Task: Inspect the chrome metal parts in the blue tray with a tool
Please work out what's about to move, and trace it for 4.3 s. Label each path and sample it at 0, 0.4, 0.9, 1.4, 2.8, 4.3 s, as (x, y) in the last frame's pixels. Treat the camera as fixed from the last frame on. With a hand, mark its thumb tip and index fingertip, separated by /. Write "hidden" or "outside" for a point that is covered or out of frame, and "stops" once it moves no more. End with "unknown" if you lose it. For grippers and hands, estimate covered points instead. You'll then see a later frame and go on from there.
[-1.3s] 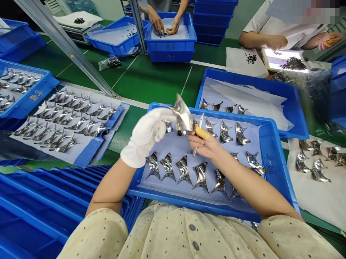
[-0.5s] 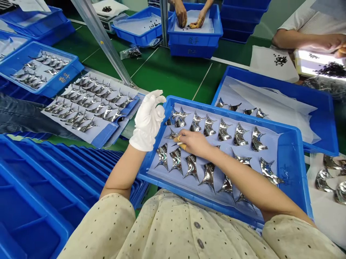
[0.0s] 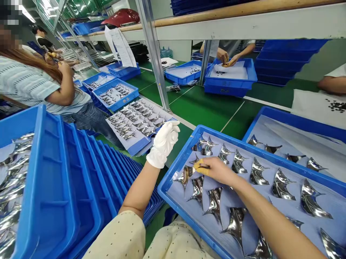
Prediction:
slim pen-like tool: (218, 177) (239, 184) (257, 165) (253, 168) (266, 160) (263, 184)
pronged chrome part: (203, 168) (230, 151) (241, 154) (239, 153) (248, 171) (249, 172)
left hand: (176, 124)/(179, 124) (227, 158)/(219, 159) (234, 166)/(233, 163) (230, 161)/(228, 162) (224, 151)/(230, 168) (235, 166)/(228, 166)

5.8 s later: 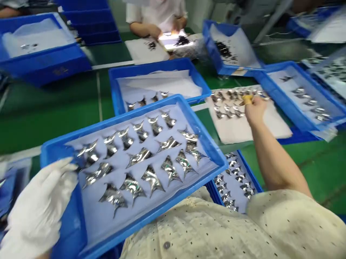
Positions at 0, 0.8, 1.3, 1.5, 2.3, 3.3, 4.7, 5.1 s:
slim pen-like tool: hidden hidden (100, 168) (100, 164) (98, 153) (134, 163) (232, 98) (144, 143)
pronged chrome part: (114, 196) (108, 196) (63, 161) (79, 154) (83, 163) (99, 168) hidden (248, 110)
left hand: (72, 166)/(70, 161) outside (58, 177)/(66, 167) (73, 173)/(77, 176) (79, 178)/(78, 185) (72, 178)/(84, 174) (111, 192)/(123, 182) (118, 187)/(125, 189)
right hand: (246, 94)/(243, 102) (114, 175)/(116, 180) (77, 172)/(94, 166) (78, 165)/(94, 155) (63, 174)/(87, 165) (105, 183)/(114, 177) (214, 98)/(211, 100) (132, 153)/(130, 154)

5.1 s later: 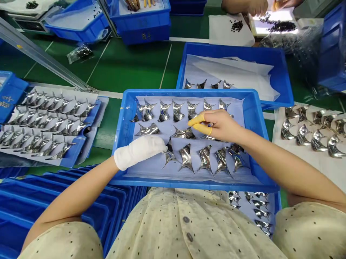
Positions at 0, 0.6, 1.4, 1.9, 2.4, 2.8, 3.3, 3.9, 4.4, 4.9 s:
slim pen-like tool: (209, 124) (193, 125) (172, 126) (174, 124) (177, 122) (171, 129) (183, 127) hidden hidden hidden
pronged chrome part: (169, 153) (157, 111) (158, 115) (156, 115) (145, 109) (142, 107) (155, 119) outside outside hidden
left hand: (163, 149)/(165, 154) (165, 124)/(156, 126) (153, 114)/(153, 119) (146, 114)/(153, 113) (142, 105)/(138, 117) (138, 104)/(135, 121) (153, 120)/(144, 135) unknown
right hand: (194, 128)/(189, 128) (162, 116)/(165, 124) (155, 132)/(161, 131) (159, 120)/(165, 128) (159, 124)/(162, 125) (157, 124)/(162, 127) (168, 121)/(170, 121) outside outside unknown

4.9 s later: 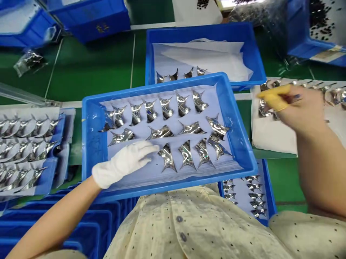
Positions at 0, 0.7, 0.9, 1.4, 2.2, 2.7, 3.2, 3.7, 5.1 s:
slim pen-like tool: hidden (135, 109) (135, 110) (136, 112) (137, 115) (135, 119) (133, 122) (130, 110) hidden
pronged chrome part: (167, 157) (115, 117) (115, 118) (116, 120) (118, 124) (118, 123) (117, 122) (115, 125) (111, 127)
left hand: (149, 155)/(157, 149) (122, 130)/(123, 138) (117, 132)/(115, 131) (108, 132)/(110, 132) (99, 130)/(108, 126) (98, 130)/(104, 121) (101, 131)/(101, 122) (105, 130)/(112, 130) (108, 131)/(112, 132)

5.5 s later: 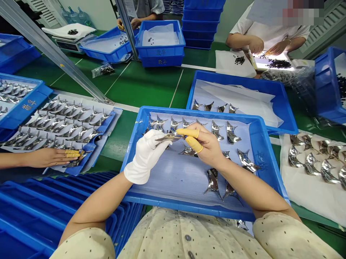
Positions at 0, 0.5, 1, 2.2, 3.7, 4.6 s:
slim pen-like tool: hidden hidden (186, 134) (192, 137) (188, 150) hidden
pronged chrome part: (170, 137) (171, 138) (173, 139) (168, 140) (162, 128) (143, 183)
left hand: (167, 139)/(169, 141) (168, 141)/(172, 142) (169, 141)/(169, 141) (170, 138)/(169, 149) (144, 124)/(142, 122) (129, 117)/(130, 116)
right hand: (186, 139)/(176, 134) (186, 139)/(177, 133) (187, 136)/(178, 138) (179, 144)/(178, 138) (179, 139)/(183, 143) (202, 173)/(200, 168)

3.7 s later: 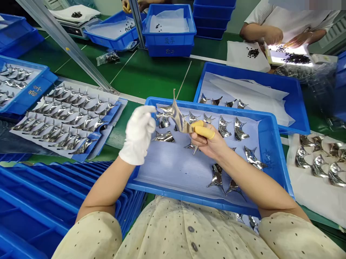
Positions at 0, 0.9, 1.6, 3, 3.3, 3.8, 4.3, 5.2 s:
slim pen-like tool: (198, 143) hidden hidden (197, 140) (204, 138) (198, 144) (193, 151) hidden
pronged chrome part: (177, 117) (153, 171) stops
pronged chrome part: (217, 176) (217, 179) (185, 139) (179, 132) (180, 135) (189, 138) (173, 123) (168, 163)
left hand: (154, 114)/(152, 112) (139, 106)/(140, 105) (186, 141)/(184, 141) (174, 128)/(173, 138) (179, 130)/(174, 143) (185, 144)/(183, 144) (174, 125)/(173, 127) (168, 127)/(168, 128)
right hand: (190, 131)/(192, 136) (207, 168)/(205, 163) (184, 138)/(184, 138) (179, 141)/(183, 139) (185, 141)/(188, 130) (190, 111)/(186, 128) (188, 134)/(184, 134) (178, 175)/(181, 172)

